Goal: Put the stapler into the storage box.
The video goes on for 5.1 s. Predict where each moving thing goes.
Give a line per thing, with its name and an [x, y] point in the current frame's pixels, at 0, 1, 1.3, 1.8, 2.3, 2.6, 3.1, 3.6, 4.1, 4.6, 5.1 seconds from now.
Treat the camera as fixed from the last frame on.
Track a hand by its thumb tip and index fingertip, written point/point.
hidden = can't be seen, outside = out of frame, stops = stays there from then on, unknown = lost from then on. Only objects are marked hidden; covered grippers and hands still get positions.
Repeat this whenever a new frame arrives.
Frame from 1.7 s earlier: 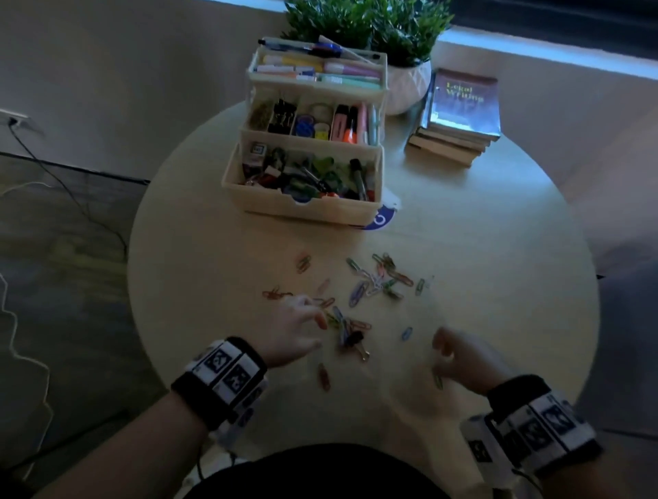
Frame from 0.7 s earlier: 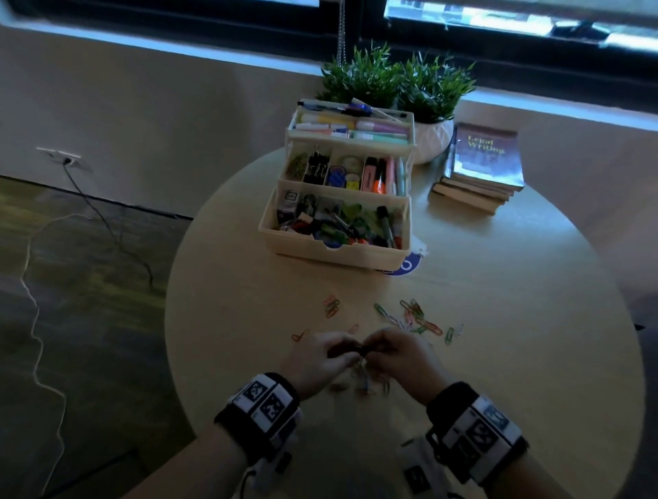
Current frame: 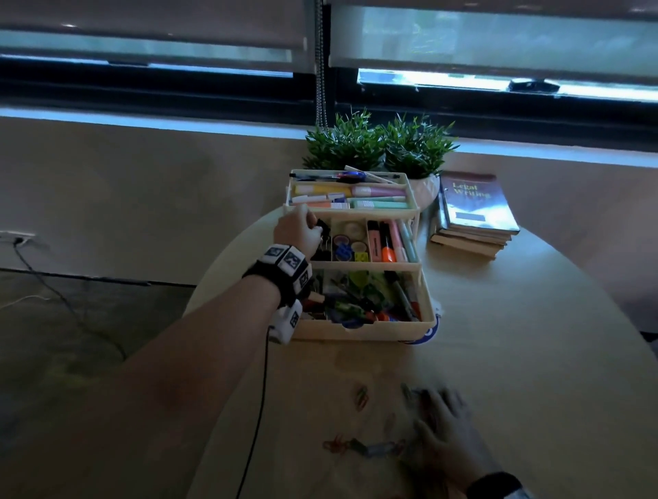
left hand: [319, 226]/[315, 226] [355, 399]/[359, 379] [364, 396]/[359, 383] [366, 392]/[362, 391] [351, 392]/[351, 388] [356, 396]/[355, 387] [326, 377]/[334, 384] [341, 439]/[341, 428] [344, 399]/[338, 409] [416, 438]/[406, 426] [394, 403]/[390, 412]
right hand: [415, 413]/[428, 380] [404, 373]/[401, 340] [449, 377]/[450, 367] [430, 380]/[424, 366] [421, 390]/[416, 385] [408, 396]/[414, 398] [415, 402]/[415, 406] [393, 390]/[398, 383] [513, 439]/[505, 441] [486, 471]/outside [471, 432]/[472, 440]

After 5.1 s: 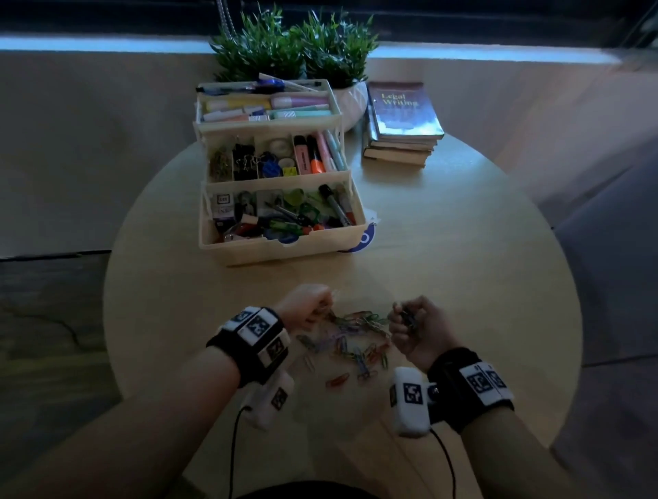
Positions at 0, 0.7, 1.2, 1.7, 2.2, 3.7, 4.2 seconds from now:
left hand: [334, 300]/[328, 305] [204, 147]/[201, 144] [216, 130]/[223, 140] [300, 304]/[300, 294] [320, 237]/[318, 227] [301, 302]/[300, 300] [307, 304]/[312, 298]
right hand: [399, 307]/[399, 313] [235, 116]/[222, 134] [259, 109]/[248, 120] [361, 277]/[357, 260] [365, 270]/[350, 244] [361, 294]/[362, 295] [412, 299]/[412, 294]

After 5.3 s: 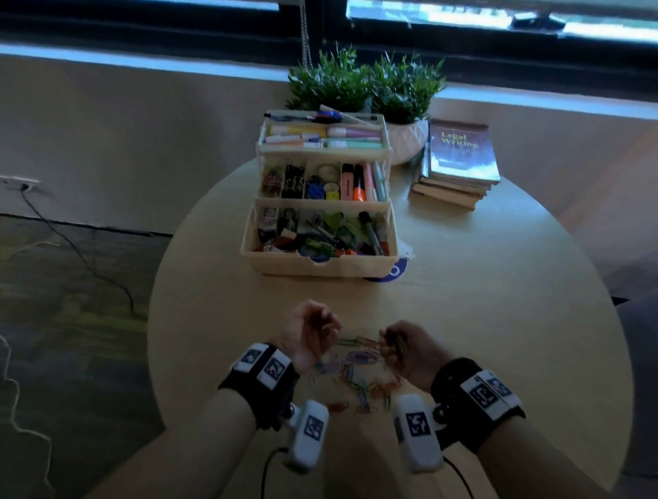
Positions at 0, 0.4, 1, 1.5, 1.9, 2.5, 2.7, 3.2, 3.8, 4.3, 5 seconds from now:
left hand: [326, 307]/[326, 316] [259, 187]/[265, 200] [266, 170]/[274, 182] [319, 367]/[320, 355] [313, 348]/[315, 349] [322, 321]/[327, 334] [329, 316]/[328, 330] [350, 345]/[333, 347] [322, 317]/[314, 323] [344, 375]/[348, 351] [304, 276]/[309, 278]
right hand: [388, 327]/[385, 334] [340, 195]/[333, 199] [301, 163]/[290, 167] [362, 346]/[369, 337] [372, 345]/[374, 346] [388, 318]/[389, 330] [376, 344]/[370, 337] [402, 349]/[417, 357] [403, 368]/[413, 359] [390, 346]/[395, 347] [366, 291]/[364, 298]

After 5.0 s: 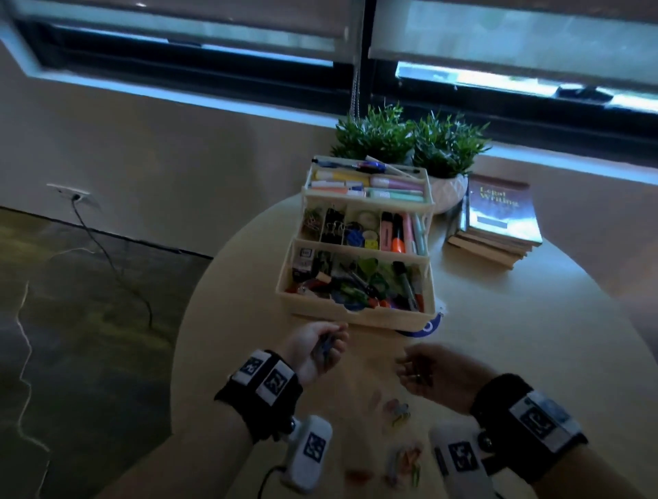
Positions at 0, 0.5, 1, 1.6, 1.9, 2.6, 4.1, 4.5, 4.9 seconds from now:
left hand: [339, 327]/[345, 332] [295, 163]/[310, 200] [323, 309]/[325, 316] [338, 414]/[337, 420] [346, 428]/[341, 432] [374, 384]/[373, 390] [381, 397]/[375, 402] [353, 331]/[350, 344] [302, 214]/[311, 223]
right hand: [403, 353]/[402, 361] [328, 185]/[311, 196] [382, 302]/[375, 309] [409, 442]/[399, 416] [409, 422]/[409, 422] [417, 395]/[428, 403] [436, 423]/[448, 435] [435, 350]/[438, 354] [347, 209]/[342, 210]

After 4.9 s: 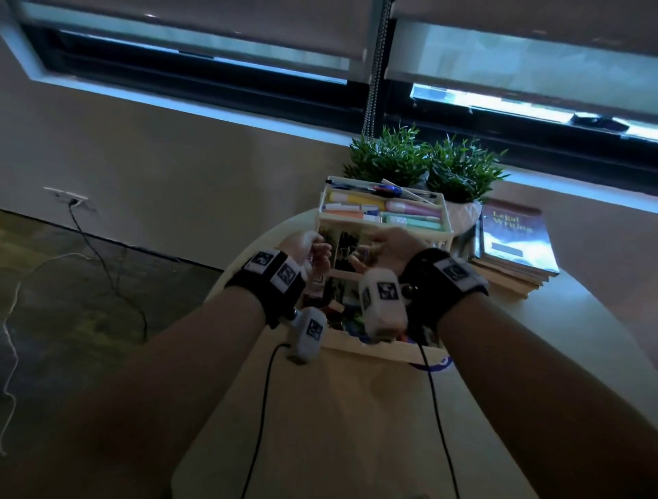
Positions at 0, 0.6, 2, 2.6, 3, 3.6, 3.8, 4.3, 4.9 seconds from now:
bunch of colored paper clips: outside outside outside outside outside [430, 491] hidden hidden hidden
left hand: [318, 241]/[328, 252] [331, 239]/[338, 253] [368, 495]/[387, 496] outside/[379, 483] [363, 474]/[360, 498] [344, 461]/outside [335, 451]/[334, 478] [412, 477]/[389, 480] [348, 310]/[344, 332]
right hand: [367, 239]/[362, 240] [381, 250]/[368, 240] outside outside/[438, 482] outside [431, 469]/[437, 472] [418, 476]/[418, 464] [494, 480]/[487, 491] [403, 314]/[405, 321]

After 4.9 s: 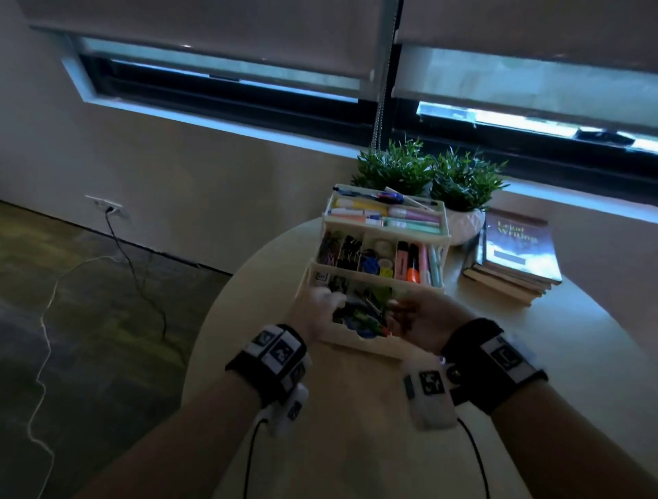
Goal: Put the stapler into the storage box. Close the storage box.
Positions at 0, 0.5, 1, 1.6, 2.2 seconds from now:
white tiered storage box: [376, 276] [376, 276] [379, 279] [381, 282] [384, 293]
left hand: [344, 301]/[339, 320] [335, 227]/[343, 236] [308, 315]/[301, 280] [323, 331]/[316, 295] [323, 335]/[319, 300]
right hand: [395, 307]/[395, 310] [348, 221]/[330, 219] [453, 213]/[453, 212] [444, 249]/[440, 238] [455, 263]/[478, 232]

